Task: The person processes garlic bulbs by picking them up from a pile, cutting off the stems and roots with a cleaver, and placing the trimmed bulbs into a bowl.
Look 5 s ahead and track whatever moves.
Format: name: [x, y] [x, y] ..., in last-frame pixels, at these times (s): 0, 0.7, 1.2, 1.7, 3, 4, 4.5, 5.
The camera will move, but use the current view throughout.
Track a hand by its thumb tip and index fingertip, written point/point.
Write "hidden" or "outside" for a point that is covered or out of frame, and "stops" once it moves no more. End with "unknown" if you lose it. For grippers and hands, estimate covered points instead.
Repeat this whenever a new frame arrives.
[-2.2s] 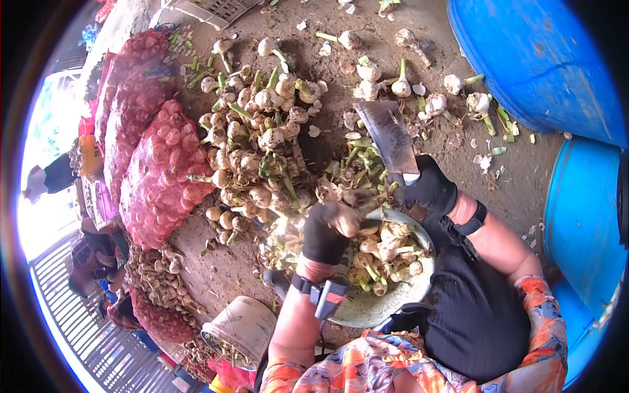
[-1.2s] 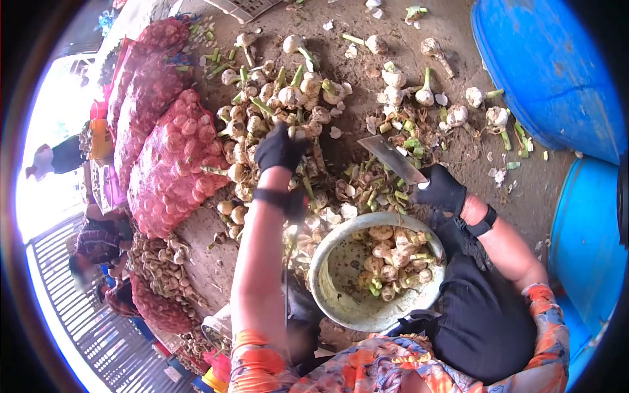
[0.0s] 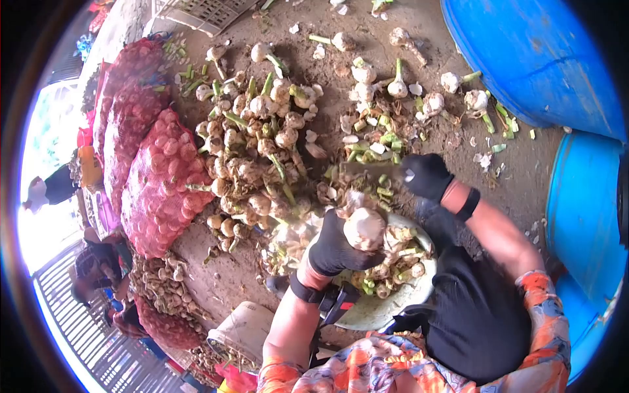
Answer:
metal cleaver: [369, 171] [390, 142] [375, 179] [386, 149] [392, 148] [389, 175] [378, 162] [380, 171]
garlic bulb: [365, 229] [365, 231] [377, 257] hidden hidden hidden hidden hidden
garlic bulb: [286, 138] [286, 138] [286, 138] [295, 137] [354, 197] [398, 236] [408, 210] [395, 203]
left hand: [384, 243]/[377, 214] [368, 208]/[383, 208] [382, 256]/[383, 240] [302, 146]/[281, 138] [382, 229]/[361, 170] [357, 248]/[362, 210] [266, 178]/[252, 154] [292, 188]/[280, 162]
right hand: [400, 179]/[404, 172] [399, 186]/[395, 173] [407, 200]/[408, 192] [405, 180]/[408, 170] [422, 161]/[423, 158] [409, 196]/[408, 189] [398, 191]/[400, 183] [402, 207]/[413, 192]

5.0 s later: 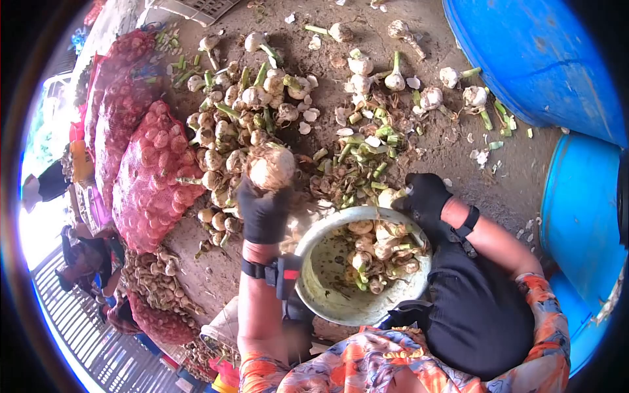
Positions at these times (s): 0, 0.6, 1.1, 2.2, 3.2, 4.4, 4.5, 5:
metal cleaver: [376, 166] [379, 182] [344, 232] [405, 132] [380, 157] [333, 221] [332, 224] [373, 159]
garlic bulb: [390, 198] [348, 248] hidden hidden hidden hidden hidden hidden
garlic bulb: [271, 167] [293, 191] [341, 196] [351, 202] [356, 262] stops
garlic bulb: hidden hidden hidden hidden hidden [329, 192] [331, 192] [341, 209]
left hand: [285, 183]/[272, 156] [309, 215]/[293, 165] [367, 215]/[346, 180] [345, 204]/[351, 176] [311, 224]/[310, 208] [351, 208]/[334, 180] [356, 211]/[340, 184] [363, 228]/[363, 212]
right hand: [398, 202]/[409, 188] [390, 230]/[390, 211] [390, 217]/[390, 206] [401, 200]/[394, 187] [403, 185]/[404, 177] [377, 205]/[379, 197] [376, 206]/[378, 198] [401, 169]/[404, 164]

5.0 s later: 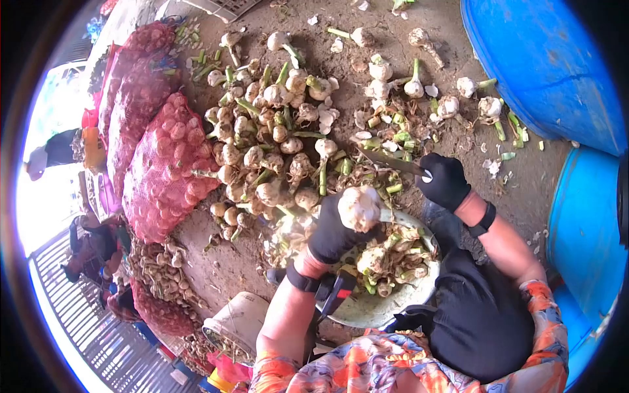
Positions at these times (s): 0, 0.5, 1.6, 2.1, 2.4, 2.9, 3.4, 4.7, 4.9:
metal cleaver: [391, 162] [384, 171] [385, 153] [389, 160] [392, 151] [364, 187] [377, 203] [404, 130] [378, 182]
garlic bulb: [360, 208] [372, 223] [356, 181] [373, 259] stops
garlic bulb: [325, 147] [325, 147] [325, 147] [325, 147] [331, 142] [365, 161] [376, 177] [367, 212] [365, 224]
left hand: [380, 228]/[381, 212] [386, 238]/[383, 228] [370, 172]/[369, 171] [345, 203]/[333, 187] [338, 156]/[318, 140] [372, 186]/[353, 153] [389, 209]/[382, 175] [379, 202]/[379, 197] [371, 206]/[378, 197]
right hand: [418, 173]/[421, 169] [412, 178]/[417, 174] [395, 185]/[407, 172] [411, 185]/[412, 175] [409, 185]/[413, 176] [406, 183]/[406, 175] [410, 192]/[408, 184] [406, 175]/[408, 165] [409, 200]/[410, 190]

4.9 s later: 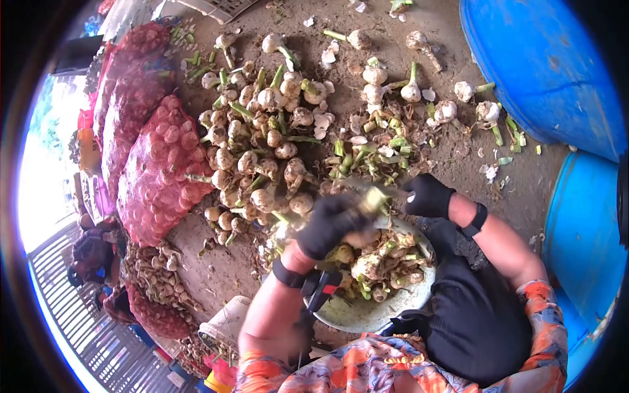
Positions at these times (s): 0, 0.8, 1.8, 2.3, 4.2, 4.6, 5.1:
metal cleaver: [374, 189] [395, 151] [364, 179] [369, 196] [376, 178] [379, 165] [379, 170]
garlic bulb: [361, 234] [412, 286] [412, 286] [412, 286] [412, 286] hidden hidden
garlic bulb: [295, 171] [304, 161] [352, 151] [370, 173] [314, 183] [413, 276] [413, 276]
left hand: [367, 216]/[374, 207] [329, 161]/[306, 144] [362, 177]/[349, 133] [384, 198]/[366, 159] [338, 190]/[331, 171] [310, 218]/[293, 198] [314, 216]/[300, 189]
right hand: [405, 207]/[406, 197] [410, 186]/[411, 173] [407, 178]/[410, 171] [407, 190]/[404, 181] [398, 199]/[398, 192] stops

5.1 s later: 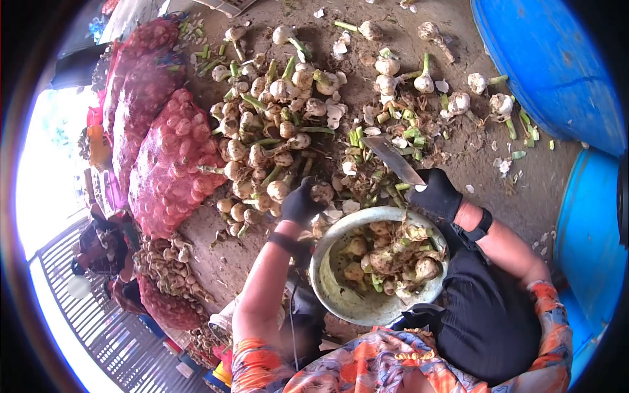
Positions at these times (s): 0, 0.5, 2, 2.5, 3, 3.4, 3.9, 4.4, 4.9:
metal cleaver: [393, 161] [393, 174] [499, 120] hidden hidden hidden hidden [174, 322] hidden
garlic bulb: [321, 193] [324, 172] outside outside outside outside outside outside outside
left hand: [327, 207]/[313, 180] [339, 188]/[320, 158] outside outside outside outside outside outside/[178, 384] outside
right hand: [409, 193]/[410, 184] [407, 187]/[410, 182] [503, 182]/[509, 170] [556, 370]/[576, 358] unknown

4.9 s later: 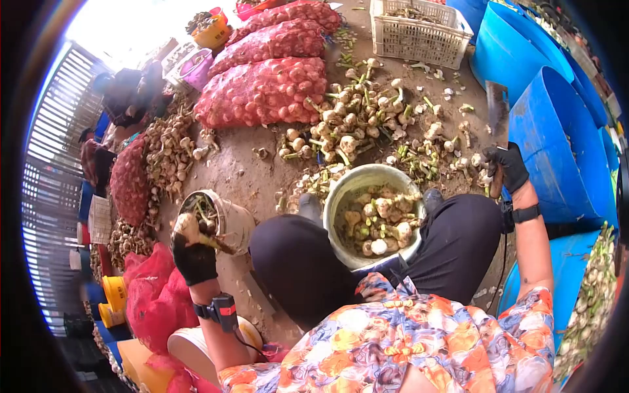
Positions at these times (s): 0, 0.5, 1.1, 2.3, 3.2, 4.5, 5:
metal cleaver: [496, 108] [527, 140] [472, 88] [419, 98] [374, 144] [386, 105] [363, 144]
garlic bulb: [189, 228] [187, 261] [203, 207] [373, 135] [368, 152] hidden hidden
garlic bulb: [347, 143] [347, 143] [347, 143] [347, 143] [347, 143] [372, 135] [364, 137]
left hand: [175, 236]/[187, 218] [173, 270]/[186, 250] [202, 208]/[209, 200] [373, 129]/[380, 130] [374, 144]/[376, 147] [377, 142]/[369, 124] [372, 142]/[366, 130]
right hand: [488, 152]/[487, 150] [511, 170]/[511, 172] [482, 130]/[487, 113] [410, 126]/[411, 117] [392, 153]/[396, 152] [383, 122]/[384, 128] [385, 142]/[386, 135]

